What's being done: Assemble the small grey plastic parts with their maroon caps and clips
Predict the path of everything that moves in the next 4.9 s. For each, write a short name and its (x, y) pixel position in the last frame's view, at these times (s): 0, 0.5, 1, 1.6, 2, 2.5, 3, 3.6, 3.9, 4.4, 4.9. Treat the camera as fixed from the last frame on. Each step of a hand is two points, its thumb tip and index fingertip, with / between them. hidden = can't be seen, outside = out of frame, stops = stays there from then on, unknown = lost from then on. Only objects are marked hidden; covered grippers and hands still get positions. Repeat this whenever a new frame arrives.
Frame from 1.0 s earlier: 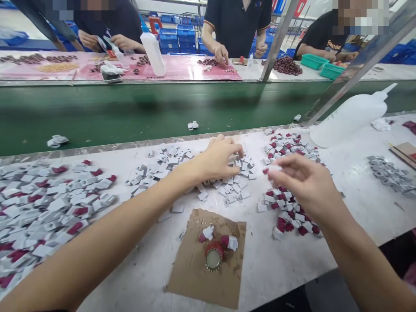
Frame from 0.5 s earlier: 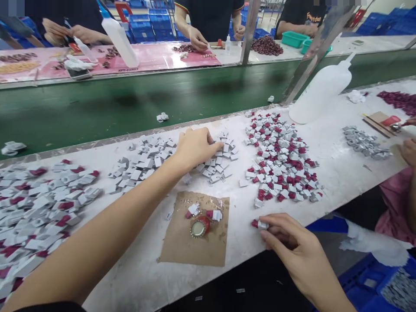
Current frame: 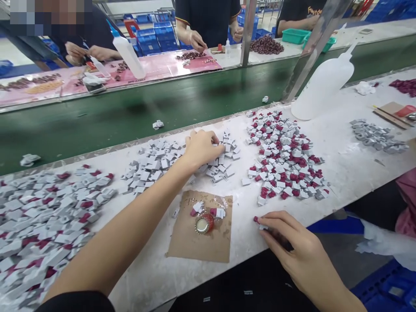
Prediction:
grey part with maroon cap: (260, 223) (259, 225) (203, 239) (186, 239) (197, 217) (197, 221) (186, 135) (170, 121) stops
grey part with maroon cap: (265, 99) (265, 99) (265, 99) (265, 99) (265, 99) (265, 99) (265, 99) (226, 118) (244, 164) (255, 222) (249, 234)
small grey plastic clip: hidden (215, 141) (155, 212) (155, 232) (201, 208) (208, 210) hidden hidden hidden hidden hidden
small grey plastic clip: hidden hidden hidden hidden hidden hidden hidden hidden (218, 138) (180, 175) (164, 227)
left hand: (220, 148)/(219, 147) (219, 147)/(217, 143) (161, 211)/(162, 209) (156, 235)/(159, 230) (208, 211)/(207, 202) (217, 213)/(216, 208) (192, 142)/(192, 139) (199, 135)/(208, 128) (214, 141)/(216, 140) (182, 180)/(177, 177) (170, 229)/(167, 226)
right hand: (265, 231)/(255, 225) (266, 229)/(257, 225) (225, 236)/(211, 235) (216, 234)/(206, 238) (220, 207)/(221, 201) (217, 214)/(217, 209) (220, 128)/(213, 121) (218, 119)/(220, 116) (237, 162)/(242, 158) (255, 227)/(253, 218) (260, 240)/(249, 234)

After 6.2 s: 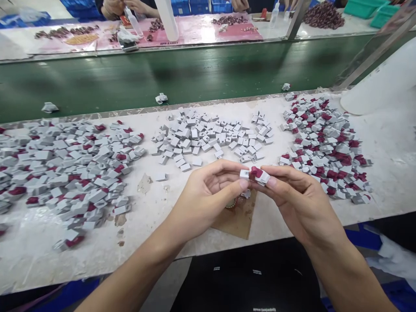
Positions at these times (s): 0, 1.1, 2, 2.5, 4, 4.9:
grey part with maroon cap: (259, 176) hidden (118, 75) stops
grey part with maroon cap: (286, 87) (263, 85) (287, 203) (301, 202) hidden (243, 90)
small grey plastic clip: hidden hidden (255, 116) (232, 133) (241, 169) (241, 127)
right hand: (264, 177)/(260, 170) (260, 90)/(254, 86) (285, 221)/(278, 212) (290, 216)/(282, 208) (270, 171)/(270, 167) (252, 122)/(249, 118)

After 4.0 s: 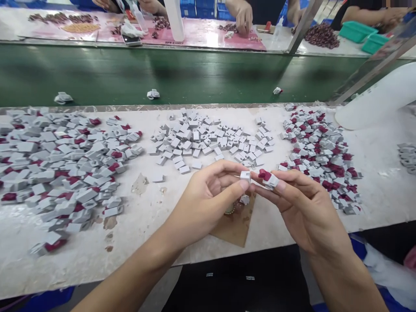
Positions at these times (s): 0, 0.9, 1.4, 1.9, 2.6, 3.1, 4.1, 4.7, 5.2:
grey part with maroon cap: (268, 179) (262, 116) (223, 83) (144, 85) stops
grey part with maroon cap: (278, 90) (278, 90) (253, 90) (300, 135) (295, 203) (257, 216) (265, 194) hidden (266, 117)
small grey plastic clip: (245, 176) (245, 134) hidden hidden hidden hidden hidden hidden hidden
small grey plastic clip: hidden hidden hidden hidden (233, 173) (202, 196) (247, 186) (250, 192) (245, 142)
left hand: (256, 180)/(252, 175) (247, 135)/(248, 133) (222, 96)/(219, 94) (255, 124)/(261, 122) (242, 177)/(236, 171) (208, 202)/(203, 194) (256, 192)/(251, 184) (258, 196)/(258, 192) (250, 147)/(252, 145)
right hand: (275, 179)/(275, 176) (257, 130)/(253, 125) (244, 89)/(246, 86) (288, 148)/(282, 143) (281, 213)/(275, 206) (265, 220)/(259, 220) (270, 190)/(271, 180) (263, 200)/(262, 194) (255, 148)/(250, 135)

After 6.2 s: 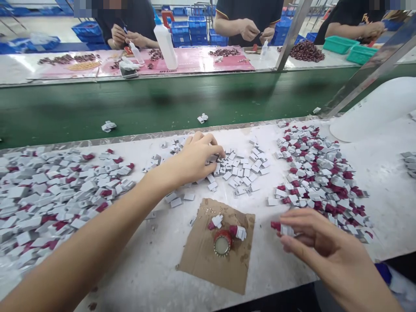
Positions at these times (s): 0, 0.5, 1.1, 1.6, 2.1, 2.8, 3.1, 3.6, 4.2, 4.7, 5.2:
grey part with maroon cap: (282, 229) (280, 247) (278, 249) (260, 273) (227, 275) (254, 275) (245, 284) (231, 148) (209, 138) (189, 129) (189, 129)
grey part with maroon cap: (317, 110) (317, 110) (317, 110) (317, 110) (317, 110) (317, 110) (317, 110) (317, 110) (250, 117) (277, 182) (274, 240)
small grey plastic clip: hidden (217, 170) (172, 235) (174, 240) (176, 250) (240, 230) (241, 231) hidden hidden hidden hidden
left hand: (215, 161)/(223, 161) (218, 170)/(220, 166) (177, 250)/(179, 233) (175, 243)/(178, 239) (177, 251)/(181, 248) (252, 239)/(246, 227) (251, 238)/(247, 230) (228, 149)/(230, 146) (231, 122)/(231, 111) (265, 166)/(263, 168) (221, 194)/(228, 186)
right hand: (281, 236)/(277, 224) (287, 260)/(280, 250) (283, 260)/(276, 245) (273, 271)/(266, 273) (243, 261)/(234, 267) (265, 236)/(266, 228) (255, 239)/(259, 231) (263, 139)/(257, 129) (248, 120)/(247, 111) (267, 177)/(270, 159) (273, 233)/(272, 225)

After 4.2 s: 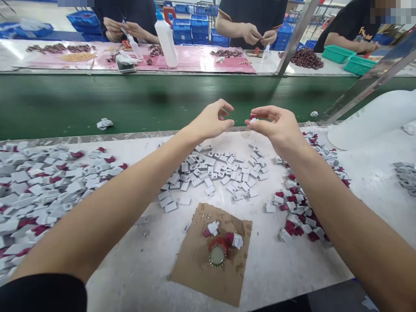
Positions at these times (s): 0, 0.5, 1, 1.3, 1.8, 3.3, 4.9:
grey part with maroon cap: (163, 150) (58, 151) stops
grey part with maroon cap: (252, 121) (273, 183) (274, 247) (257, 265) (242, 280) outside (212, 120)
grey part with maroon cap: (314, 114) (314, 114) (314, 114) (314, 114) (314, 114) (314, 114) (235, 116)
left hand: (231, 125)/(232, 113) (266, 173)/(264, 175) (219, 200)/(227, 191) (206, 193)/(214, 188) (228, 180)/(228, 177) (185, 259)/(184, 246) (216, 119)/(214, 120)
right hand: (249, 124)/(249, 114) (269, 186)/(272, 166) (272, 244)/(272, 235) (262, 262)/(259, 253) (248, 263)/(244, 258) (246, 263)/(245, 259) (237, 122)/(234, 118)

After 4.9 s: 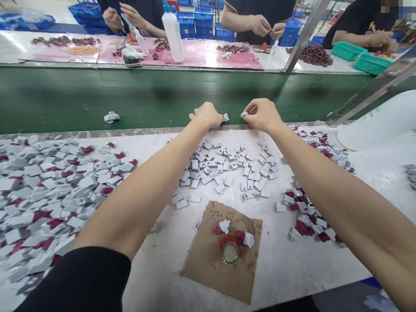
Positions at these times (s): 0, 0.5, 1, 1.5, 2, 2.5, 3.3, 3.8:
grey part with maroon cap: (224, 118) (218, 124) stops
grey part with maroon cap: (244, 114) (297, 233) (306, 275) (316, 289) (270, 307) (252, 301) (291, 275) (277, 232)
small grey plastic clip: hidden hidden (233, 163) (237, 169) (176, 248) (164, 258) (255, 237) (256, 214)
left hand: (225, 117)/(223, 118) (239, 167)/(238, 164) (233, 169)/(233, 161) (236, 176)/(240, 171) (167, 254)/(174, 248) (169, 263)/(171, 251) (270, 249)/(257, 233) (268, 219)/(270, 215)
right hand: (246, 120)/(243, 116) (284, 231)/(278, 219) (292, 267)/(288, 260) (297, 266)/(291, 252) (264, 273)/(258, 267) (256, 272)/(248, 270) (280, 241)/(280, 235) (269, 220)/(266, 214)

